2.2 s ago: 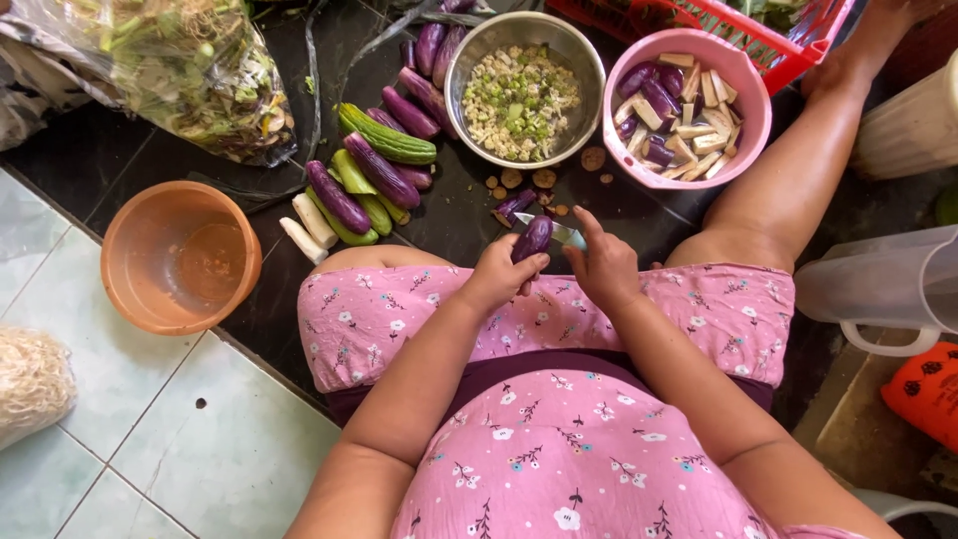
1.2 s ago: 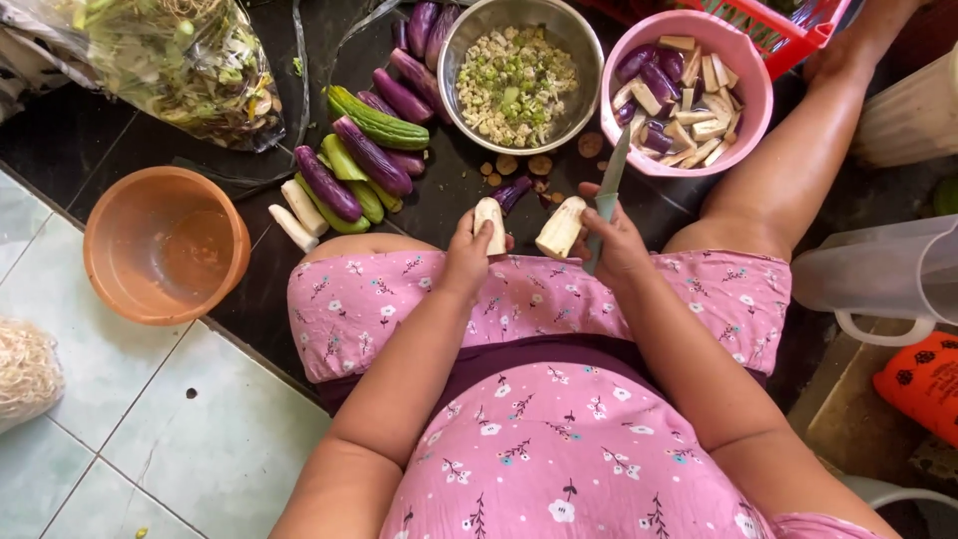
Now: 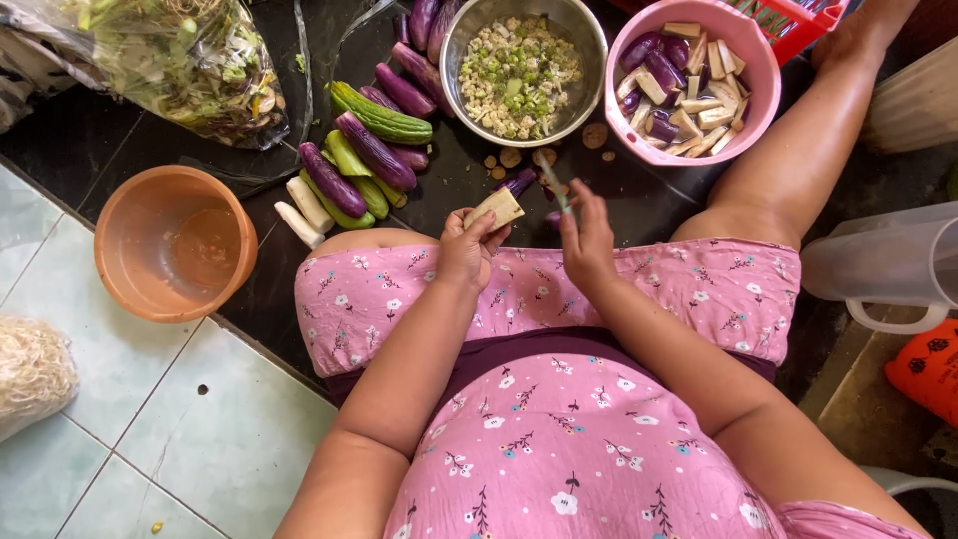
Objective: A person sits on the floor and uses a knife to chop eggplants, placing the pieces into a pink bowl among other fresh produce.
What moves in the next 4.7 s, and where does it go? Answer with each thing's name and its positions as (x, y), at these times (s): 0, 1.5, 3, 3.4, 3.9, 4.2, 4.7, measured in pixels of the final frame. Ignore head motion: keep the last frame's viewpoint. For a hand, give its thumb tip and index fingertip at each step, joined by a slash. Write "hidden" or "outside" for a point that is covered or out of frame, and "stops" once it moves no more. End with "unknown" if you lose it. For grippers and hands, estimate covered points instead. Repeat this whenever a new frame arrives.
small knife with teal handle: (555, 186) (517, 218) hidden hidden hidden hidden (522, 241)
purple eggplant half: (552, 220) hidden (536, 233) stops
left hand: (489, 212)/(473, 209) (501, 219)/(496, 208) (491, 216)/(480, 200) (479, 207)/(471, 197) (479, 207)/(473, 198) (485, 210)/(479, 200) (492, 215)/(487, 200)
right hand: (565, 217)/(570, 184) (531, 243)/(527, 198) (565, 219)/(552, 188) (539, 251)/(521, 220) (538, 251)/(519, 224) (533, 249)/(518, 223) (530, 249)/(518, 223)

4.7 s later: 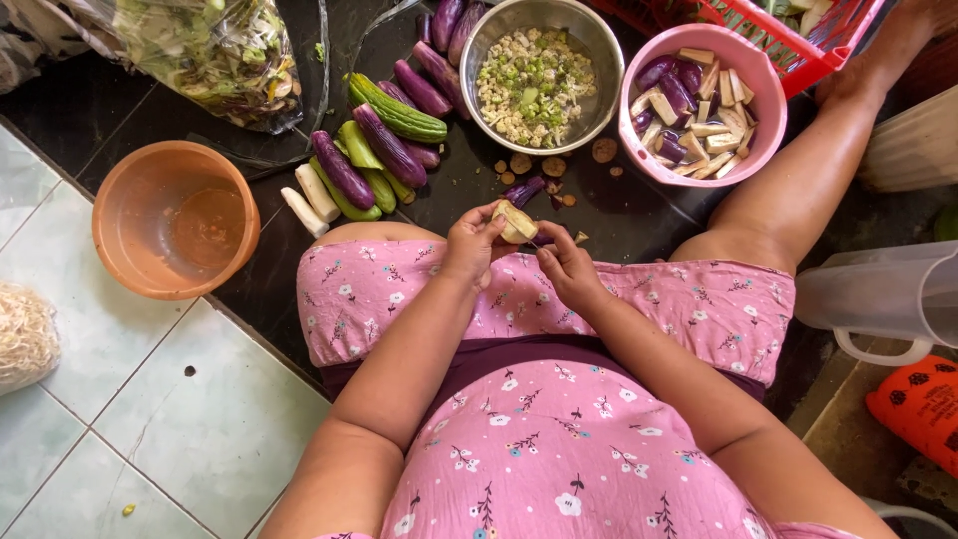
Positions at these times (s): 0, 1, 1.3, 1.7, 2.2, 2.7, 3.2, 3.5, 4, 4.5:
small knife with teal handle: (534, 243) hidden hidden hidden (517, 238) (578, 229) (666, 192) (692, 182) (635, 191) (580, 188)
purple eggplant half: (515, 223) (521, 228) (523, 231) (526, 231) (517, 232) (536, 245) (626, 178) (745, 109) hidden hidden
purple eggplant half: (550, 236) (550, 236) (550, 236) (550, 236) (550, 236) (550, 236) (550, 236) (560, 226) (554, 203) (535, 201)
left hand: (503, 215)/(499, 201) (509, 220)/(506, 206) (515, 222)/(512, 208) (516, 223)/(515, 208) (541, 249)/(527, 249) (546, 268)/(528, 254) (545, 243)/(523, 216) (544, 245)/(543, 222) (538, 207)/(542, 187) (526, 210)/(526, 187)
right hand: (541, 251)/(532, 225) (540, 252)/(529, 218) (539, 253)/(528, 218) (535, 251)/(526, 212) (537, 257)/(542, 213) (567, 232)/(575, 210) (656, 179)/(660, 187) (686, 176)/(690, 171) (642, 191)/(633, 168) (590, 215)/(583, 185)

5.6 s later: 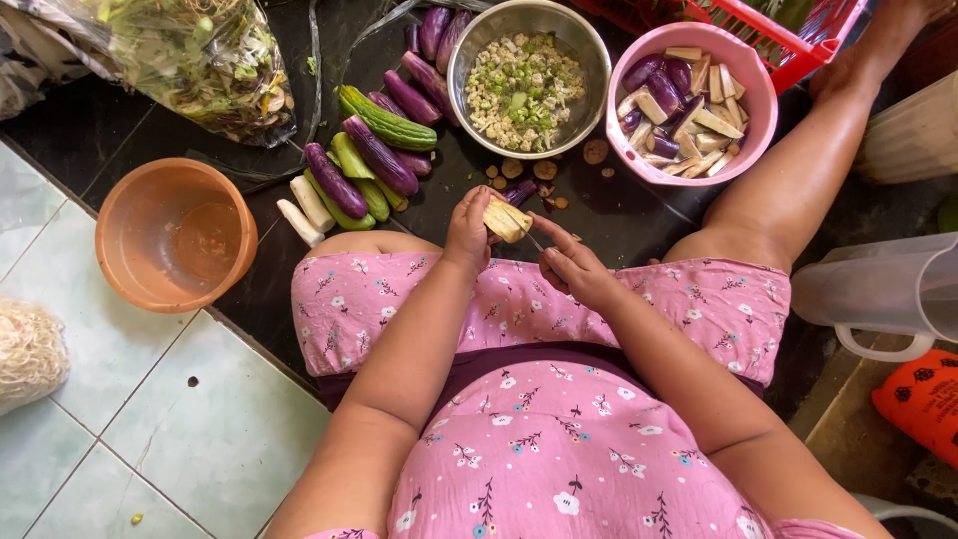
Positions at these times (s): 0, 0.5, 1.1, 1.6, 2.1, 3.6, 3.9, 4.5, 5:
small knife with teal handle: (534, 243) (526, 243) (522, 238) (519, 238) hidden (615, 192) (778, 109) (828, 141) (826, 145)
purple eggplant half: (506, 220) (506, 223) (510, 220) (510, 222) (515, 223) (591, 216) hidden hidden hidden
left hand: (486, 187)/(502, 198) (487, 189)/(502, 202) (491, 202)/(499, 200) (495, 202)/(508, 195) (498, 205)/(511, 196) (600, 249)/(584, 183) (667, 153)/(653, 101) (682, 163)/(682, 145) (709, 152)/(722, 120)
right hand: (552, 250)/(529, 216) (545, 252)/(525, 220) (536, 254)/(528, 216) (532, 257)/(527, 217) (538, 256)/(531, 213) (585, 205)/(610, 160) (745, 114)/(812, 58) (807, 141)/(846, 120) (810, 139)/(848, 115)

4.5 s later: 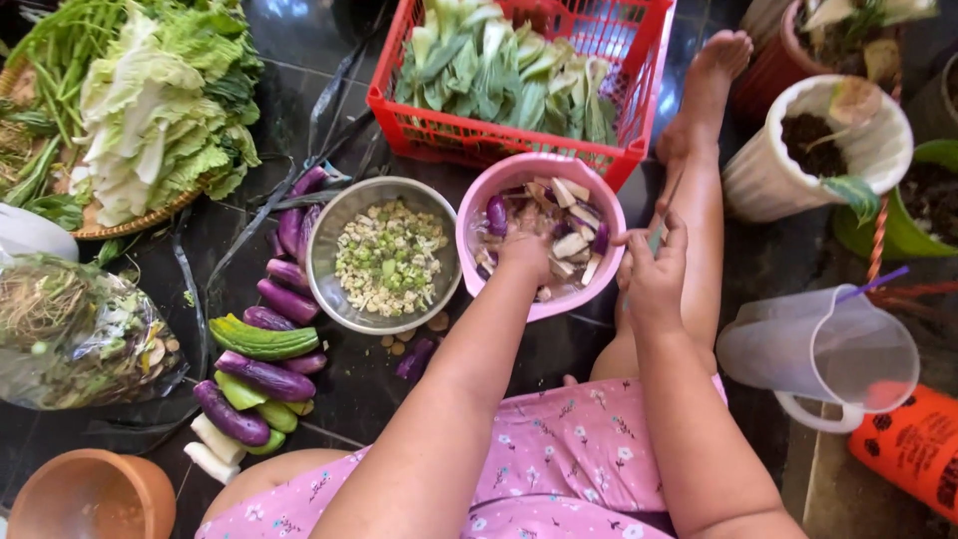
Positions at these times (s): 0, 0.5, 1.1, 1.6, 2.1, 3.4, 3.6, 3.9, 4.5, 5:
small knife with teal handle: (659, 229) (657, 234) (656, 235) (655, 243) (651, 242) (654, 262) (648, 253) (639, 262) (544, 318) (474, 360)
left hand: (558, 258)/(554, 237) (576, 243)/(578, 208) (562, 246)/(558, 231) (546, 303)/(558, 233) (545, 255)/(544, 236) (588, 235)/(585, 230) (582, 236)/(585, 220) (494, 343)/(480, 301) outside (426, 363)/(405, 343)
right hand: (641, 234)/(667, 205) (641, 233)/(665, 202) (640, 239)/(662, 207) (642, 240)/(664, 211) (638, 238)/(658, 209) (640, 248)/(689, 225) (629, 256)/(677, 221) (618, 264)/(668, 226) (525, 312)/(534, 262) (476, 392)/(477, 343)

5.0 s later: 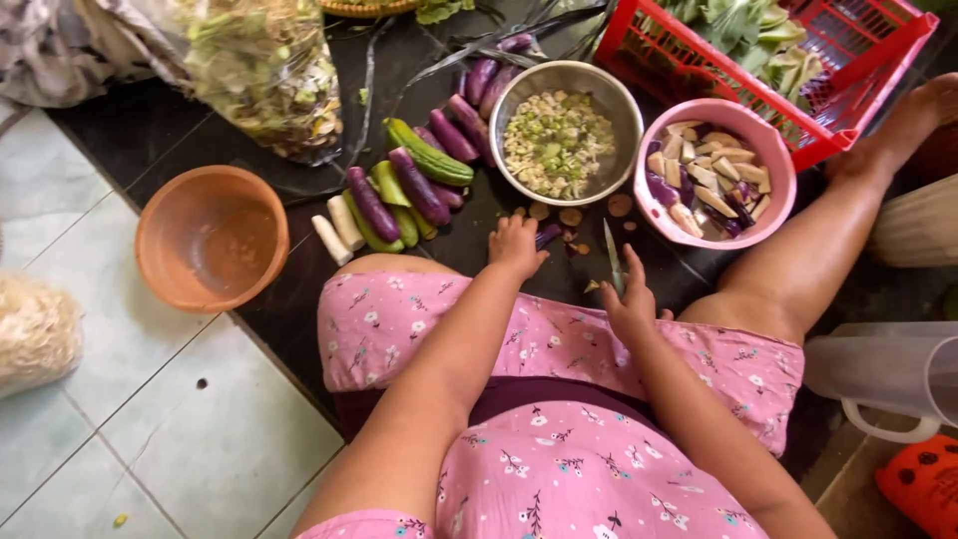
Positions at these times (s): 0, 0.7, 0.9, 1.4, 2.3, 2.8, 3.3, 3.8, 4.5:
small knife with teal handle: (614, 262) (587, 255) (584, 263) (583, 264) (580, 260) (578, 258) (572, 248) (577, 260) hidden
short dark purple eggplant piece: (545, 235) (554, 241) (554, 246) (566, 247) (557, 232) (560, 233) (567, 248) (572, 252) (585, 258)
left hand: (545, 255)/(533, 230) (550, 227)/(539, 225) (544, 236)/(540, 219) (565, 245)/(553, 231) (569, 255)/(547, 218) (570, 253)/(551, 219) (566, 245)/(557, 233) (569, 260)/(562, 235) (577, 274)/(580, 235)
right hand: (601, 290)/(624, 248) (596, 281)/(594, 245) (593, 285)/(588, 249) (596, 281)/(586, 246) (595, 280)/(584, 248) (588, 276)/(581, 247) (585, 277)/(582, 248) (583, 280)/(586, 243) (585, 283)/(597, 236)

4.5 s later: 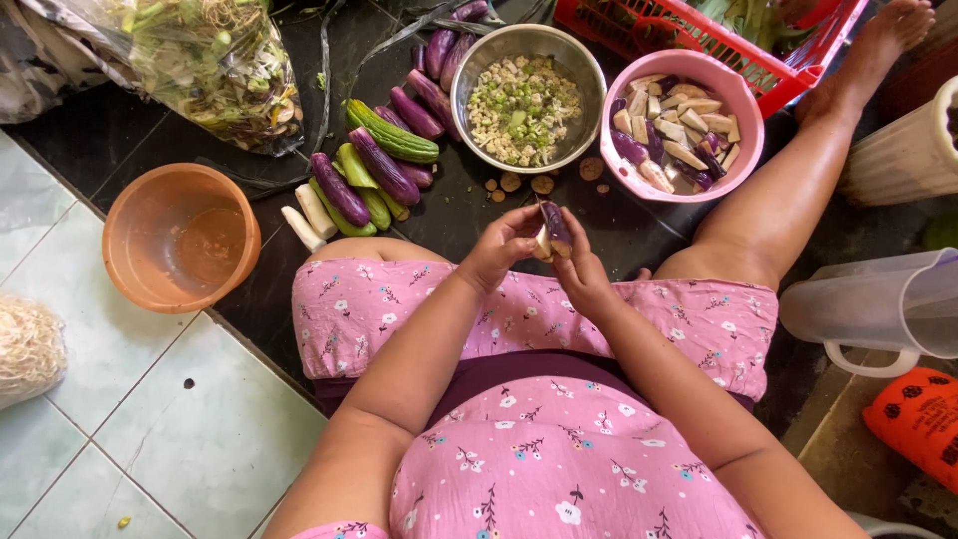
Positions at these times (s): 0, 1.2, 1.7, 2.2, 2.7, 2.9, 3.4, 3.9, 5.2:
small knife with teal handle: hidden (597, 223) (606, 189) (535, 221) (545, 236) (544, 237) (543, 239) (541, 235) (551, 243)
short dark purple eggplant piece: (552, 231) (544, 232) (516, 211) (518, 216) (513, 215) (514, 217) (520, 211) (521, 214) (529, 231)
dark purple eggplant slice: hidden hidden (580, 222) (598, 243) stops
left hand: (544, 247)/(545, 208) (554, 258)/(543, 239) (514, 209)/(516, 208) (521, 218)/(506, 212) (513, 213)/(507, 203) (511, 210)/(501, 200) (516, 217)/(499, 198) (519, 219)/(505, 204) (524, 236)/(518, 212)
right hand: (555, 256)/(562, 208) (580, 223)/(609, 180) (585, 209)/(623, 170) (551, 244)/(549, 201) (557, 243)/(547, 202) (555, 246)/(543, 206) (553, 250)/(541, 212) (551, 249)/(542, 212) (543, 254)/(537, 218)

